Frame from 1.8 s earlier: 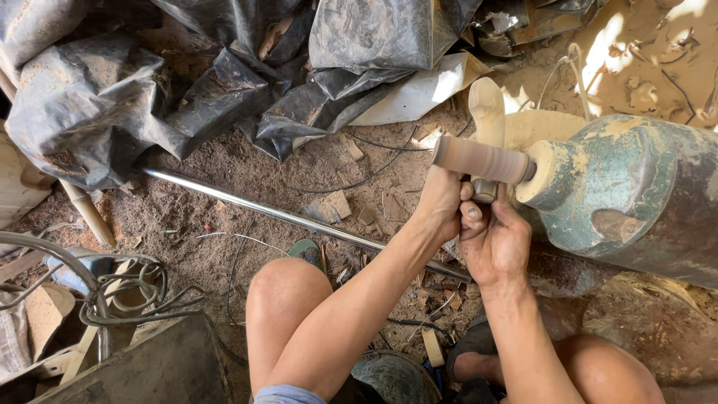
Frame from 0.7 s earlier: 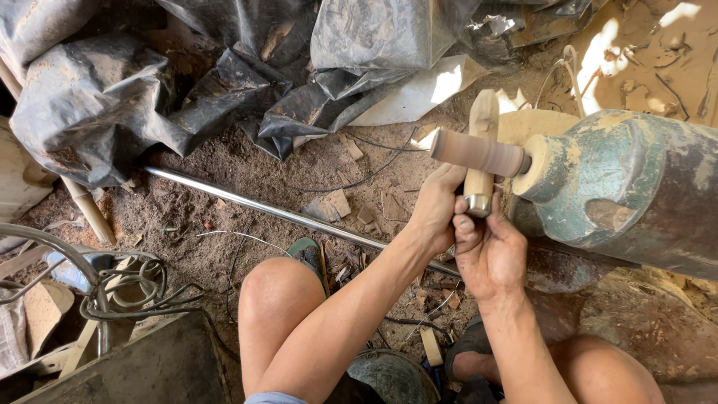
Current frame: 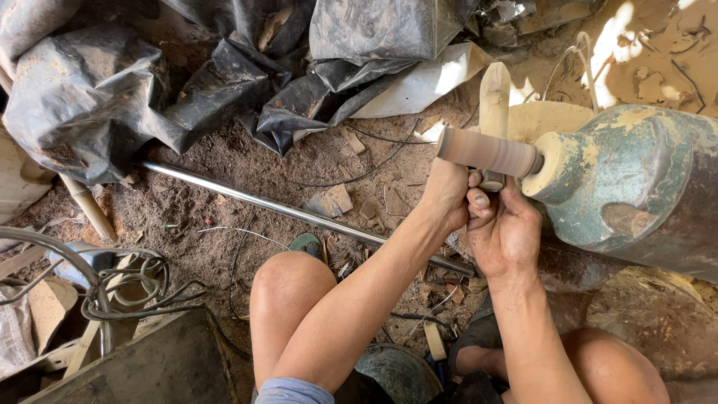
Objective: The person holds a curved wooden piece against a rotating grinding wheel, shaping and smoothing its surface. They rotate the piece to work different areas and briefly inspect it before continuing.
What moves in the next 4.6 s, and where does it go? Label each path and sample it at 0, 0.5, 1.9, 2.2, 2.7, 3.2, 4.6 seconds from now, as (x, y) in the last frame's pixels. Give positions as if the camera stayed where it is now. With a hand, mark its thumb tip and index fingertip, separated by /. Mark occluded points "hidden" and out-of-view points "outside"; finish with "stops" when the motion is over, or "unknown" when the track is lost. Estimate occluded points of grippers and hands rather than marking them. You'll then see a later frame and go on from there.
curved wooden handle with metal ferrule: (494, 127) (497, 125) (496, 124) (497, 130) (487, 163) (493, 129) (488, 165)
left hand: (470, 144)/(483, 155) (468, 141)/(482, 155) (467, 133)/(482, 145) (477, 145)/(487, 151) (466, 155)/(485, 162) (474, 143)/(484, 150) (467, 157)/(490, 172)
right hand: (511, 179)/(490, 160) (513, 176)/(491, 159) (509, 180)/(491, 164) (506, 191)/(492, 165) (501, 209)/(472, 197) (505, 187)/(492, 164) (507, 207)/(478, 197)

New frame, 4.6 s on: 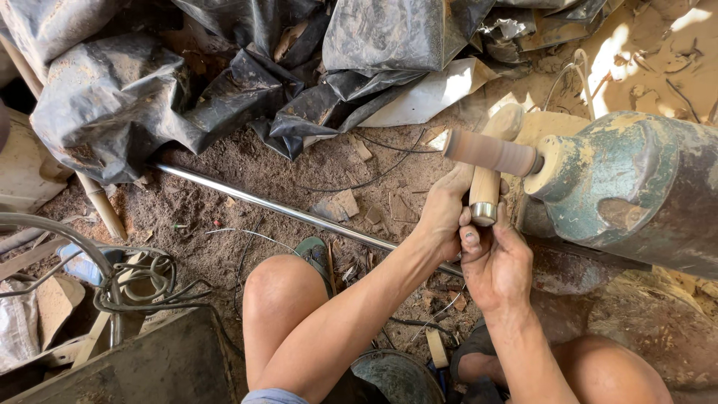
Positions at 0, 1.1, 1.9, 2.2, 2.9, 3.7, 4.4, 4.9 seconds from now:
curved wooden handle with metal ferrule: (488, 168) (493, 147) (465, 184) (463, 210) (458, 211) (455, 180) (470, 141) (483, 133)
left hand: (469, 161)/(490, 175) (479, 154)/(491, 168) (453, 172)/(455, 173) (427, 182)/(431, 177) (441, 246)/(435, 233) (444, 179)/(450, 162) (464, 155)/(474, 142) (474, 157)/(481, 150)
right hand: (506, 208)/(479, 199) (507, 194)/(488, 181) (501, 218)/(470, 217) (528, 210)/(500, 213) (478, 218)/(452, 199) (474, 215)/(464, 189) (499, 184)/(476, 173) (506, 186)/(492, 182)

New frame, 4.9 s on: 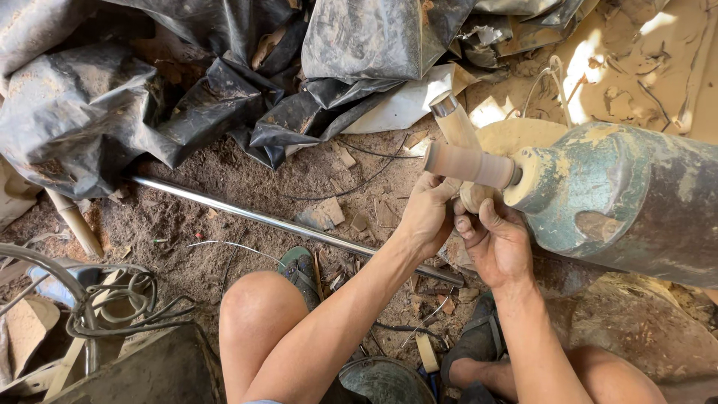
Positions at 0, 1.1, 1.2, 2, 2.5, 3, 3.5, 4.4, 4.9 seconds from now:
curved wooden handle with metal ferrule: (466, 148) (468, 140) (469, 140) (468, 141) (475, 157) (469, 142) (479, 165) (484, 188) (475, 149)
left hand: (457, 172)/(464, 164) (463, 171)/(472, 169) (465, 176)/(471, 171) (467, 162)/(477, 166) (464, 175)/(479, 172) (460, 172)/(469, 168) (464, 174)/(480, 178) (464, 192)/(478, 188) (462, 173)/(471, 175)
right hand: (490, 202)/(476, 197) (494, 198)/(482, 189) (494, 197)/(483, 186) (495, 196)/(481, 187) (484, 209)/(473, 200) (492, 195)/(476, 190) (480, 216)/(471, 202) (474, 233)/(465, 218) (475, 199)/(462, 195)

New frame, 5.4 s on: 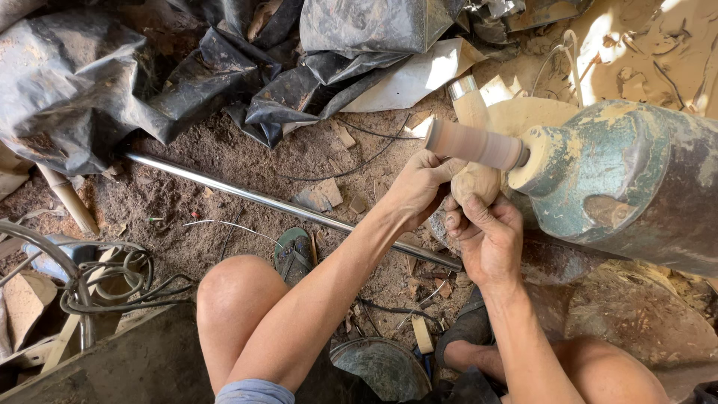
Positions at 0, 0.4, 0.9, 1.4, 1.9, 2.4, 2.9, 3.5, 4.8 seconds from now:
curved wooden handle with metal ferrule: (477, 143) (478, 177) (481, 127) (484, 172) (480, 124) (482, 164) (480, 156) (489, 122) (489, 123)
left hand: (465, 158)/(475, 170) (460, 181)/(477, 175) (461, 159)/(467, 159) (462, 178)/(481, 164) (462, 161)/(471, 156) (464, 164)/(478, 163) (467, 165)/(481, 151) (471, 160)/(482, 153) (473, 158)/(482, 150)
right hand: (474, 196)/(463, 190) (467, 223)/(453, 215) (472, 182)/(461, 178) (477, 216)/(459, 209) (494, 183)/(478, 190) (482, 206)/(462, 203) (497, 201)/(470, 189) (512, 178)/(492, 193) (510, 181)/(487, 185)

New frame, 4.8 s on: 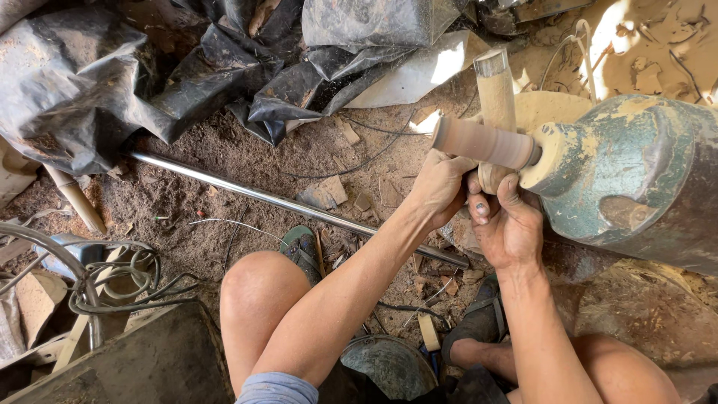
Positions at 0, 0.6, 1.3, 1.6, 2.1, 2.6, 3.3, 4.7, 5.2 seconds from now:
curved wooden handle with metal ferrule: (498, 118) (493, 123) (496, 135) (500, 121) (496, 158) (494, 167) (491, 136) (503, 116) (500, 120)
left hand: (481, 154)/(490, 146) (479, 151)/(484, 155) (480, 158)/(490, 157) (481, 152)/(487, 159) (471, 172)/(485, 158) (471, 172)/(490, 161) (456, 155)/(474, 160) (463, 138)/(473, 137) (462, 146)/(474, 152)
right hand: (520, 178)/(496, 182) (505, 185)/(489, 186) (507, 193)/(484, 185) (510, 184)/(489, 178) (493, 206)/(475, 200) (487, 212)/(471, 202) (463, 190)/(457, 201) (475, 168)/(463, 174) (476, 174)/(464, 185)

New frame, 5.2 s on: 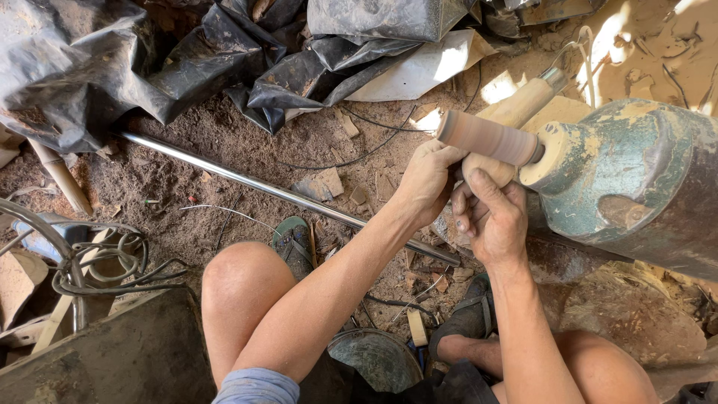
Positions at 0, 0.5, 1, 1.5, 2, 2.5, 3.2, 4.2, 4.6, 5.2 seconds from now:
left hand: (465, 145)/(477, 152) (461, 149)/(475, 155) (469, 137)/(479, 146) (463, 145)/(475, 159) (466, 134)/(476, 150) (468, 143)/(480, 157) (462, 149)/(481, 153) (478, 155)/(495, 156) (474, 152)/(489, 151) (478, 147)/(491, 142)
right hand: (479, 172)/(466, 183) (473, 183)/(460, 194) (474, 165)/(463, 175) (463, 176)/(456, 192) (465, 163)/(458, 174) (463, 166)/(455, 180) (458, 177)/(457, 184) (469, 177)/(479, 169) (465, 170)/(486, 159) (465, 168)/(483, 162)

